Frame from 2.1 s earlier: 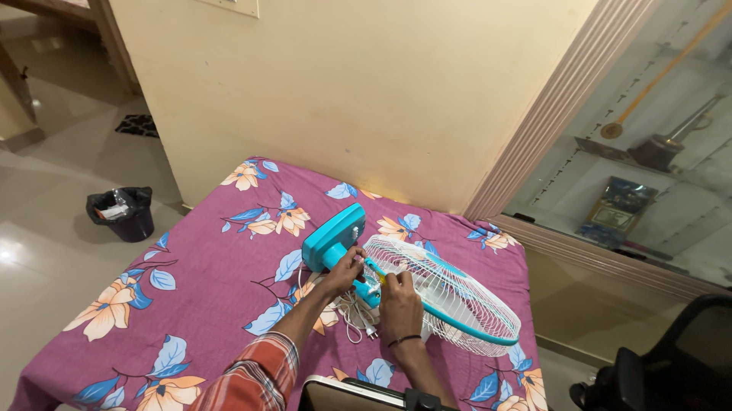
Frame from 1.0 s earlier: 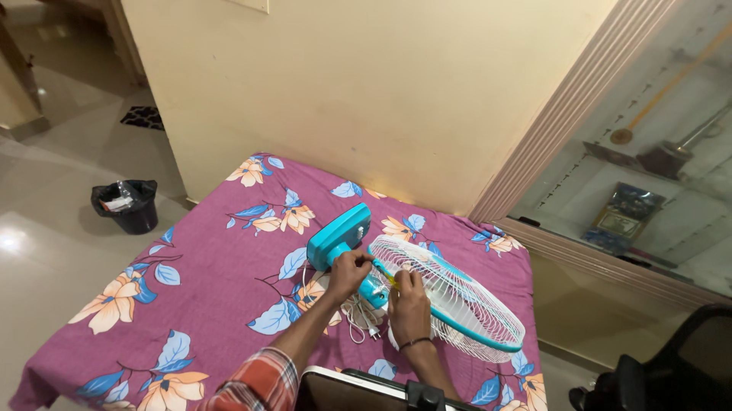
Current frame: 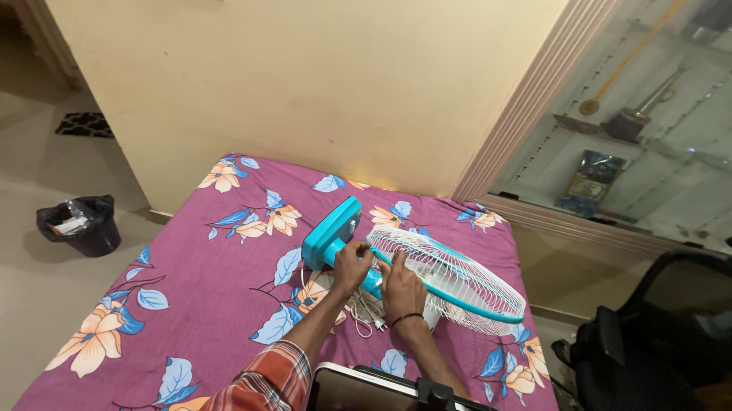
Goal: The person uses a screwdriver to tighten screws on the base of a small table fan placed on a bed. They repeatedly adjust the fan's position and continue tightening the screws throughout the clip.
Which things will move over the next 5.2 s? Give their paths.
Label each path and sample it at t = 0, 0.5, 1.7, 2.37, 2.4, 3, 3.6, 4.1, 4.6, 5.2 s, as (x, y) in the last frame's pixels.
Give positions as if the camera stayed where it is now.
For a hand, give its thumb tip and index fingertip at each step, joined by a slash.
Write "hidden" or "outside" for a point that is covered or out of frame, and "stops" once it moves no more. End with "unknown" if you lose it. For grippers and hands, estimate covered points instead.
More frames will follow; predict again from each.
right hand: (382, 265)/(397, 264) (389, 277)/(394, 271) (385, 270)/(391, 272) (388, 278)/(394, 273) (390, 279)/(394, 273) (385, 273)/(388, 276) (389, 284)/(395, 277) (395, 280)/(395, 274) (383, 269)/(392, 280) (394, 281)/(392, 274)

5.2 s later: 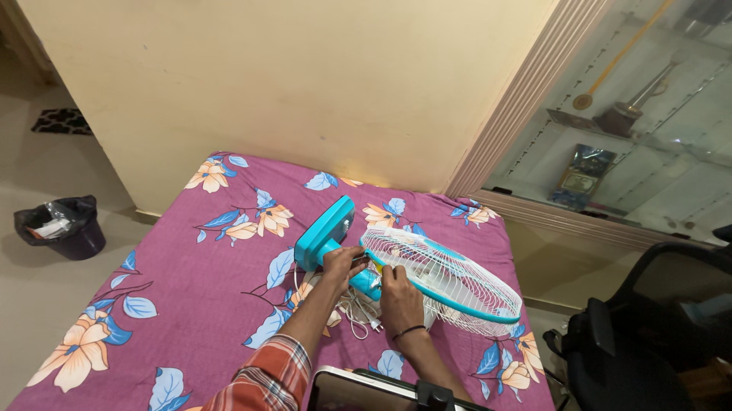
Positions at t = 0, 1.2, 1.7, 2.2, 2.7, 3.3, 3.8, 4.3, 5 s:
yellow-handled screwdriver: (379, 269) (378, 265) (370, 261) (374, 260) (375, 260) (370, 264) (399, 282) (411, 292) (411, 284)
left hand: (362, 247)/(360, 248) (363, 249)/(363, 250) (362, 247)/(362, 249) (363, 247)/(361, 249) (363, 247)/(362, 249) (363, 247)/(362, 249) (364, 249)/(366, 251) (367, 244)/(364, 251) (377, 251)/(371, 255)
right hand: (389, 283)/(387, 276) (386, 282)/(385, 269) (373, 270)/(377, 270) (376, 272)/(386, 259) (385, 275)/(383, 266) (373, 270)/(381, 280) (407, 288)/(408, 281) (418, 301)/(420, 289) (417, 293)/(418, 281)

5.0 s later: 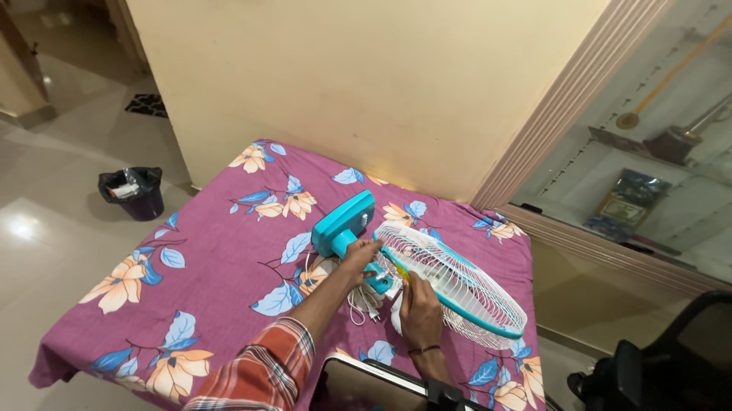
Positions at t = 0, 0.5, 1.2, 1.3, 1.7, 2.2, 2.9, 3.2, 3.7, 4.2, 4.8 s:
yellow-handled screwdriver: (401, 272) (389, 269) (387, 264) (387, 264) (387, 265) (386, 265) (384, 261) stops
right hand: (405, 281)/(409, 270) (393, 282)/(398, 270) (391, 282)/(395, 268) (391, 281)/(395, 267) (391, 283)/(394, 268) (391, 283)/(394, 266) (392, 283)/(391, 264) (390, 283)/(389, 264) (387, 265)/(393, 276) (388, 271)/(393, 270) (386, 258)/(395, 270)

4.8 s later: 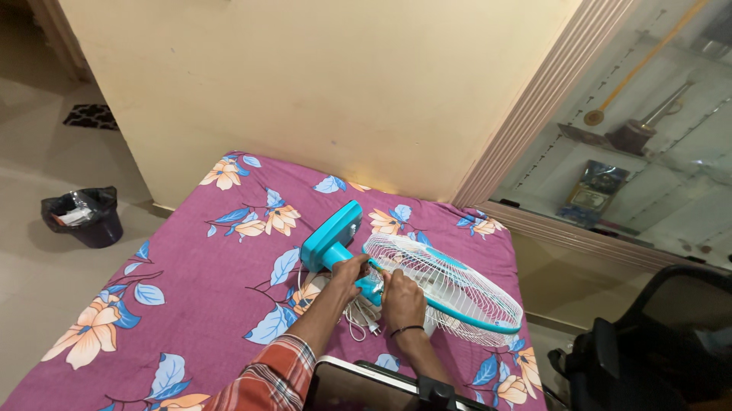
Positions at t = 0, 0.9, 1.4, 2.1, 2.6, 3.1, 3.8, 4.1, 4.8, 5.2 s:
yellow-handled screwdriver: (382, 273) (379, 273) (381, 278) (382, 275) (374, 274) (370, 276) (367, 276) (368, 270) (376, 278) (374, 277)
right hand: (385, 273)/(394, 283) (383, 282)/(387, 282) (383, 281)/(393, 291) (388, 286)/(392, 286) (375, 281)/(382, 286) (376, 274)/(381, 288) (368, 283)/(372, 283) (368, 272)/(375, 284) (377, 290)/(383, 286) (381, 296)/(380, 284)

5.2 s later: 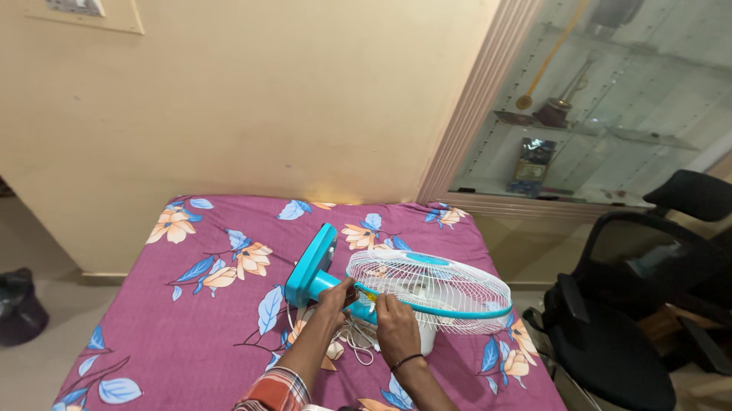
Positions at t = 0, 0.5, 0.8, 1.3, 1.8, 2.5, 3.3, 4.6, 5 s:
right hand: (383, 314)/(379, 302) (376, 302)/(384, 312) (381, 307)/(395, 302) (398, 313)/(389, 292) (379, 304)/(385, 305) (385, 305)/(390, 297) (385, 306)/(383, 301) (386, 304)/(381, 295) (378, 305)/(375, 298)

